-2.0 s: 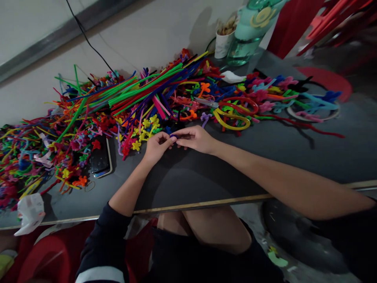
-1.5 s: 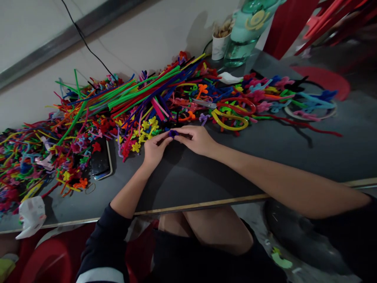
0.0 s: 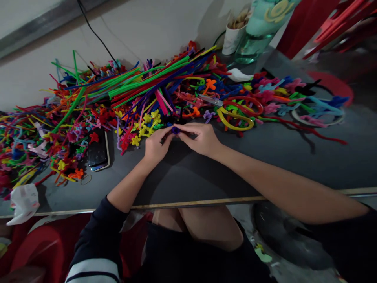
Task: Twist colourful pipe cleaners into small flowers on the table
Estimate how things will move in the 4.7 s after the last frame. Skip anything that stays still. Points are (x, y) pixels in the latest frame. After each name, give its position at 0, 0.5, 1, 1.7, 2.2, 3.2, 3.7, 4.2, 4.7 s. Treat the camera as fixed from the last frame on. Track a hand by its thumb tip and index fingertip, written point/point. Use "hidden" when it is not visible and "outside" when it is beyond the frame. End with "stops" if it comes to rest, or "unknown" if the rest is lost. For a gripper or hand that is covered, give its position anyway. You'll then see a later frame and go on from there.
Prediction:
left hand: (173, 135)/(175, 129) (175, 137)/(173, 129) (177, 136)/(174, 130) (175, 137)/(174, 133) (172, 134)/(173, 132) (175, 134)/(173, 133) (170, 132)/(171, 133) (172, 129)/(173, 136) (170, 135)/(171, 128)
right hand: (179, 133)/(170, 128) (179, 134)/(171, 126) (179, 132)/(177, 132) (179, 132)/(180, 135) (176, 132)/(174, 129) (179, 132)/(176, 130) (176, 132)/(176, 133) (174, 132)/(177, 133) (176, 129)/(182, 131)

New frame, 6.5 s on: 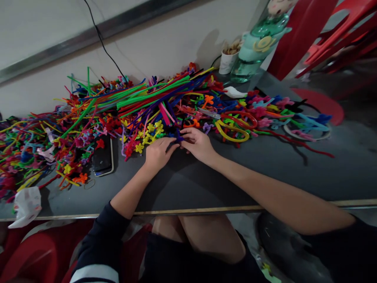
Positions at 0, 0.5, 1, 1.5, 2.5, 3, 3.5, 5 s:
left hand: (178, 145)/(175, 139) (173, 143)/(174, 143) (177, 142)/(176, 144) (178, 144)/(177, 149) (175, 144)/(176, 146) (176, 143)/(176, 145) (176, 143)/(176, 145) (177, 140)/(174, 142)
right hand: (179, 142)/(179, 135) (178, 142)/(179, 140) (175, 144)/(179, 143) (178, 141)/(181, 140) (180, 139)/(181, 137) (179, 142)/(179, 142) stops

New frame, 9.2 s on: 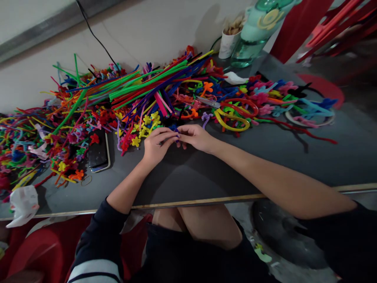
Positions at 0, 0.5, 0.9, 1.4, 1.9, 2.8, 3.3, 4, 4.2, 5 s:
left hand: (177, 137)/(178, 134) (171, 133)/(176, 134) (174, 133)/(173, 133) (172, 132)/(172, 134) (173, 133)/(174, 135) (170, 129)/(172, 130) (174, 135)/(174, 127) (174, 133)/(174, 125) (173, 134)/(175, 127) (171, 132)/(172, 130)
right hand: (174, 136)/(174, 139) (170, 138)/(173, 139) (175, 133)/(174, 132) (176, 133)/(172, 133) (177, 135)/(172, 134) (175, 132)/(175, 138) (178, 126)/(180, 139) (176, 129)/(178, 137) (175, 130)/(177, 136) (172, 136)/(174, 133)

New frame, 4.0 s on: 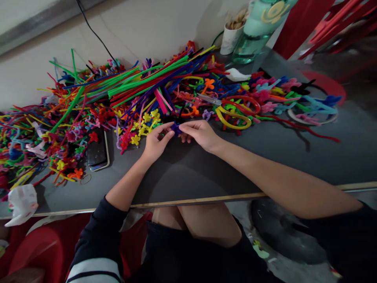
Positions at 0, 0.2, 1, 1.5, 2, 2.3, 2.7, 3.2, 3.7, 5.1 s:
left hand: (174, 131)/(174, 123) (173, 132)/(175, 125) (171, 130)/(172, 128) (171, 130)/(172, 128) (171, 132)/(172, 131) (172, 134)/(174, 132) (170, 133)/(172, 132) (172, 136)/(173, 134) (171, 131)/(174, 131) (170, 134)/(176, 134)
right hand: (177, 127)/(178, 135) (176, 128)/(177, 135) (172, 134)/(174, 131) (175, 132)/(175, 131) (174, 134)/(176, 135) (174, 135)/(176, 135) (174, 136)/(176, 138) (174, 138)/(177, 140) (176, 131)/(175, 126) (173, 135)/(172, 137)

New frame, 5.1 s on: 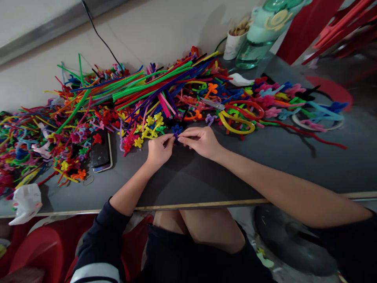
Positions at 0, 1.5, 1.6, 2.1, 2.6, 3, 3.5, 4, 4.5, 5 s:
left hand: (173, 137)/(179, 137) (175, 133)/(173, 132) (175, 133)/(172, 132) (174, 132)/(172, 132) (176, 134)/(176, 132) (175, 135)/(177, 133) (175, 136)/(177, 135) (177, 138)/(178, 137) (177, 140)/(179, 138) (176, 135)/(176, 135)

